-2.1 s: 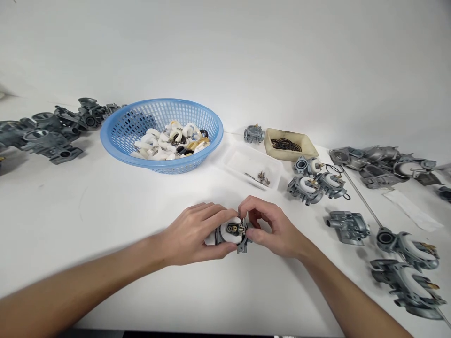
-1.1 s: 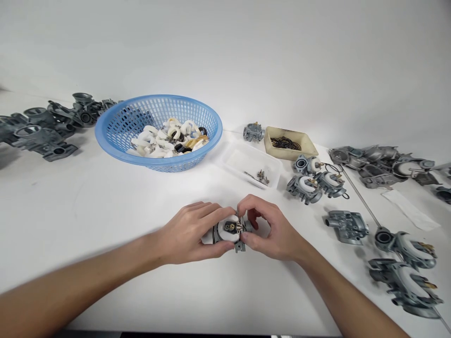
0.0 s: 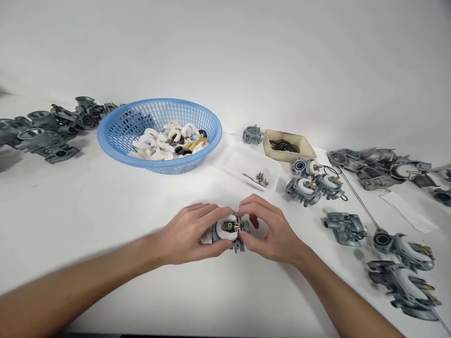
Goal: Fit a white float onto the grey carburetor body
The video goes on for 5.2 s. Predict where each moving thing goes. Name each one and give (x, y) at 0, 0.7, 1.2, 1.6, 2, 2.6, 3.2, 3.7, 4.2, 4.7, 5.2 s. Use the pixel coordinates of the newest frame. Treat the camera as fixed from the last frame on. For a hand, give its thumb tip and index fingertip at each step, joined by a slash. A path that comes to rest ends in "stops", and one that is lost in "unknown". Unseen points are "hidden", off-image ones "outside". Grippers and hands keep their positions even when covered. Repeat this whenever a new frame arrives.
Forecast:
right hand: (241, 233)/(238, 222) (243, 235)/(239, 221) (244, 244)/(255, 232) (245, 243)/(259, 235) (243, 242)/(258, 237) (241, 241)/(257, 238) (242, 239)/(257, 239) (241, 241)/(257, 238) stops

